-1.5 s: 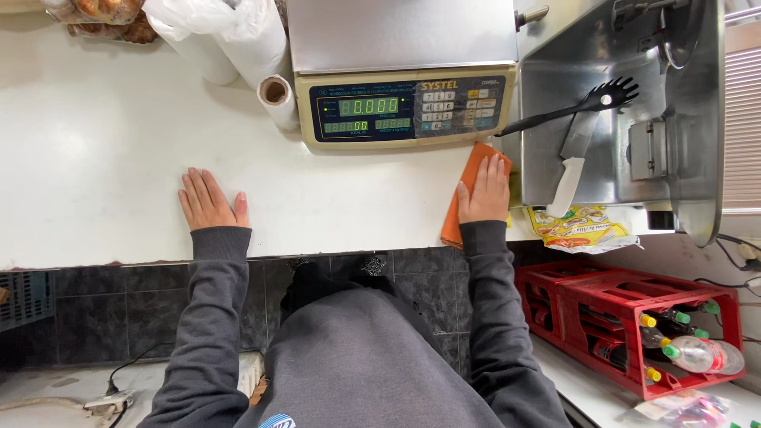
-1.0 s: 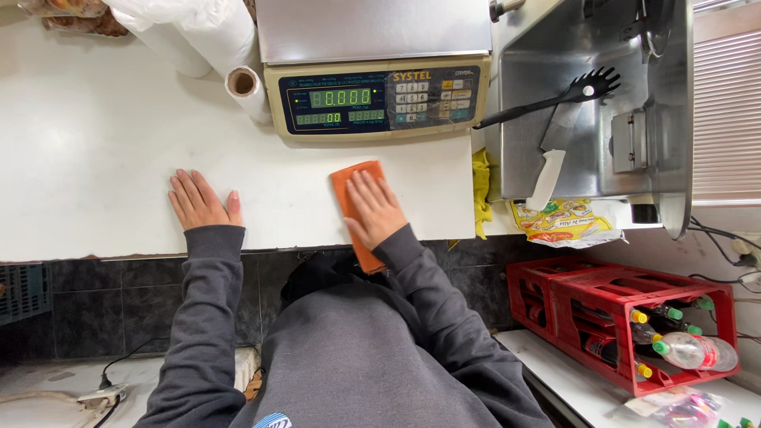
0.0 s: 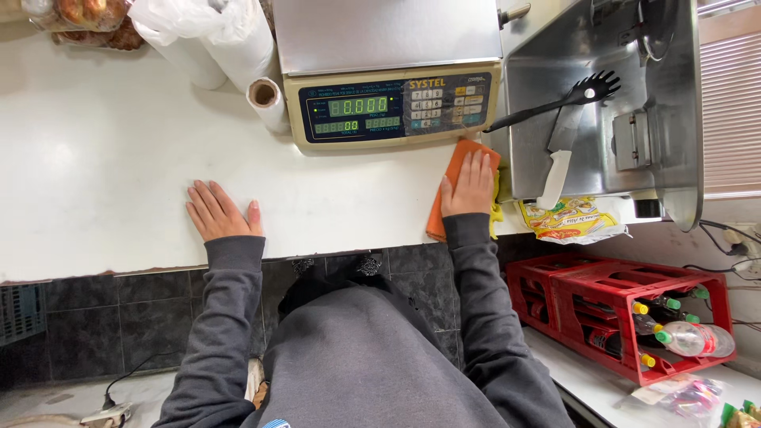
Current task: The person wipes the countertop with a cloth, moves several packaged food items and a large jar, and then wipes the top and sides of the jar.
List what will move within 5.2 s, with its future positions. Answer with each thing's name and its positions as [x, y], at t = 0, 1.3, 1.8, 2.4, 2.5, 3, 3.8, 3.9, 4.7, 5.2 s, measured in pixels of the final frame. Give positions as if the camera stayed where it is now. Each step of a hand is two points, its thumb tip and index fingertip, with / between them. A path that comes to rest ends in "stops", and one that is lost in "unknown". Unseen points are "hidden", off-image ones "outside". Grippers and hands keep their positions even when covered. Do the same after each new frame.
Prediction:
orange cleaning cloth: [463, 187] [319, 224] [405, 224] [415, 217] [435, 208] [310, 224] [348, 208] [364, 219] [317, 234] [432, 189]
left hand: [255, 205]/[213, 183] [258, 211]/[232, 174] unknown
right hand: [437, 178]/[460, 153] [305, 224]/[324, 191] [386, 210]/[415, 194] [389, 206]/[412, 181] [411, 194]/[439, 174] [296, 234]/[305, 194] [328, 215]/[340, 177] [349, 231]/[355, 191] [304, 255]/[297, 214] [405, 196]/[423, 160]

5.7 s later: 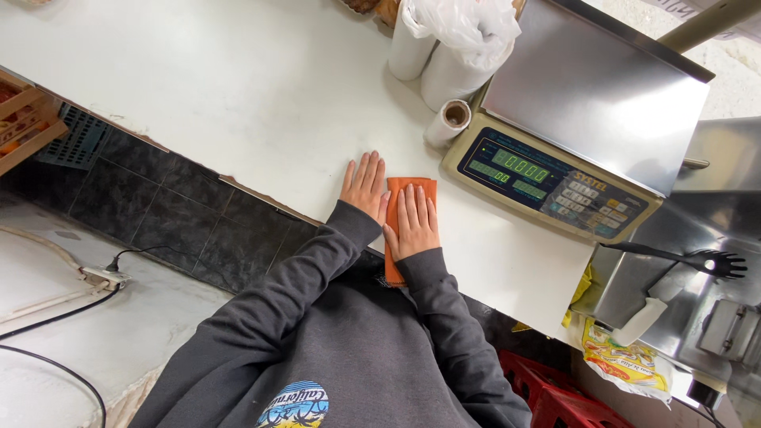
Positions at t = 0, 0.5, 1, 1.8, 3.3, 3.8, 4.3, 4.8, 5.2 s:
orange cleaning cloth: [409, 225] [485, 243] [373, 213] [364, 188] [371, 184] [335, 189] [487, 248] [553, 274] [589, 231]
left hand: [390, 192]/[383, 161] [376, 183]/[384, 162] [330, 145]/[335, 124] [274, 128]/[273, 106] [267, 132]/[273, 108] [271, 129]/[275, 107] [281, 130]/[278, 108] stops
right hand: [387, 225]/[406, 194] [460, 231]/[494, 213] [351, 214]/[369, 180] [336, 189]/[351, 153] [341, 186]/[356, 149] [311, 201]/[325, 157] [465, 239]/[488, 213] [553, 272]/[572, 263] [594, 229]/[628, 221]

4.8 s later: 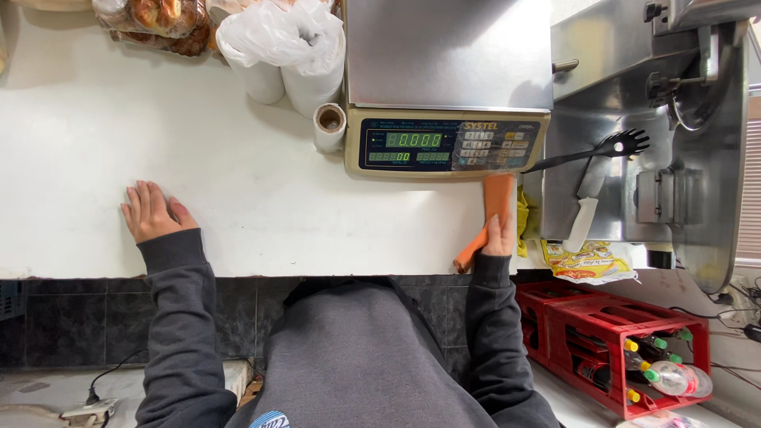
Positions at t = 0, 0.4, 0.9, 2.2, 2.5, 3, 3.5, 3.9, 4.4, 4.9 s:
orange cleaning cloth: [491, 218] [499, 169] [454, 155] [437, 181] [362, 185] [363, 171] [390, 156] [391, 150] [381, 149] [415, 160]
right hand: [490, 217]/[503, 200] [502, 166]/[526, 146] [438, 158]/[459, 137] [417, 185]/[431, 161] [353, 192]/[357, 163] [352, 178]/[368, 150] [371, 162]/[394, 138] [368, 150]/[396, 126] [355, 149]/[385, 124] [396, 162]/[414, 139]

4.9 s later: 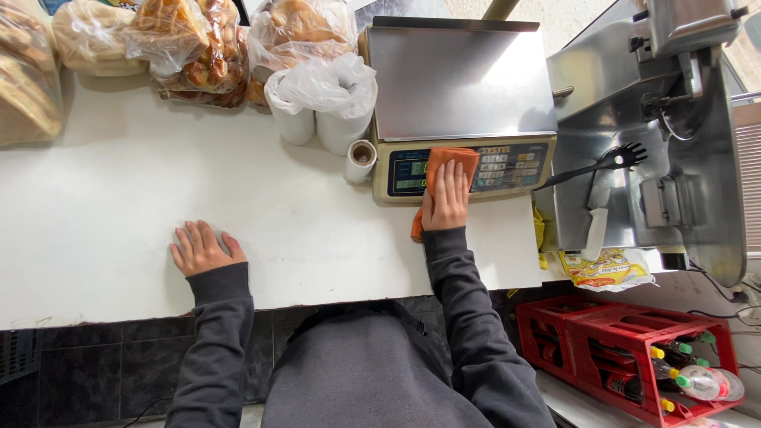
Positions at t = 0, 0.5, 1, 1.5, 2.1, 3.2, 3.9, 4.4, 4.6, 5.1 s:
orange cleaning cloth: [446, 184] [544, 167] [446, 158] [554, 147] [520, 147] [414, 155] [518, 151] [494, 91] [450, 81] [516, 68]
left hand: [224, 236]/[202, 221] [227, 235]/[206, 224] [229, 238]/[209, 226] [229, 240]/[210, 226] [229, 241]/[208, 226] [232, 242]/[206, 227] [233, 240]/[203, 225] [238, 237]/[206, 225] [240, 236]/[207, 225] [265, 247]/[231, 234]
right hand: [427, 188]/[444, 165] [543, 164]/[564, 148] [443, 156]/[445, 141] [545, 137]/[548, 133] [513, 135]/[516, 124] [404, 147]/[411, 139] [537, 123]/[529, 131] [474, 84]/[491, 66] [430, 80]/[444, 55] [488, 70]/[506, 44]

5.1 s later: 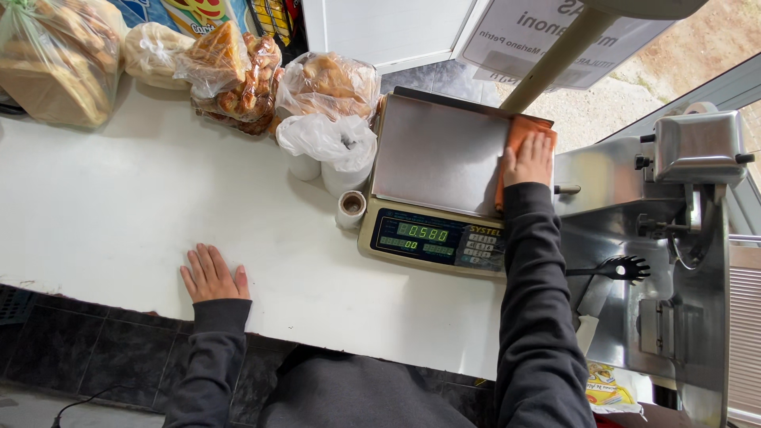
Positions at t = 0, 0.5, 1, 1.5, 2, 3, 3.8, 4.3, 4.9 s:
orange cleaning cloth: [523, 155] [409, 125] [484, 144] [483, 145] [405, 129] [411, 231] [338, 282] [344, 277] [338, 287]
left hand: [239, 265]/[211, 246] [246, 265]/[213, 248] [247, 266]/[215, 247] [247, 263]/[213, 245] [247, 265]/[212, 248] [245, 270]/[210, 248] [247, 275]/[213, 247] [250, 276]/[216, 250] [253, 278]/[221, 253]
right hand: [495, 150]/[517, 131] [392, 121]/[413, 101] [466, 137]/[480, 115] [463, 138]/[484, 121] [383, 129]/[393, 104] [402, 240]/[403, 220] [304, 286]/[322, 256] [307, 284]/[320, 252] [304, 304]/[309, 271]

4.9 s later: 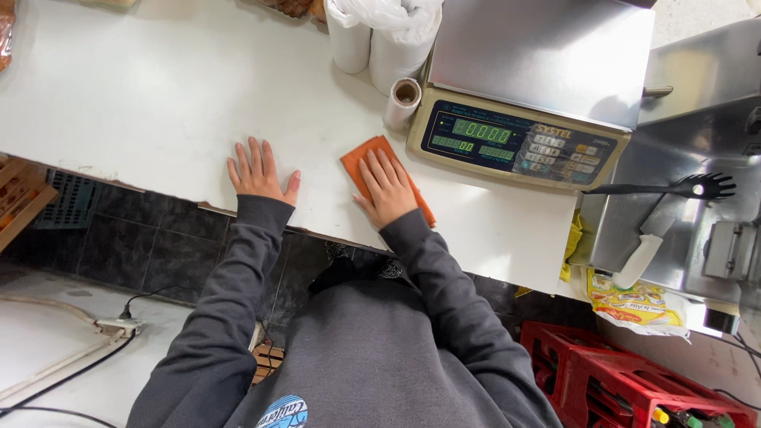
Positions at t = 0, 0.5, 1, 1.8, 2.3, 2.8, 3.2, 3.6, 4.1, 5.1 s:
orange cleaning cloth: [386, 184] [464, 238] [470, 238] [498, 240] [295, 206] [349, 195] [235, 186] [334, 163] [271, 183] [332, 153]
left hand: [299, 173]/[266, 143] [297, 180]/[270, 155] [295, 179]/[267, 155] [293, 180]/[263, 155] [257, 187]/[256, 160] [187, 160]/[176, 133] stops
right hand: [352, 200]/[357, 165] [435, 249]/[438, 219] [433, 242]/[457, 209] [467, 231]/[494, 208] [269, 220]/[279, 182] [319, 196]/[335, 165] [208, 203]/[217, 161] [298, 169]/[313, 134] [244, 205]/[242, 162] [298, 153]/[315, 121]

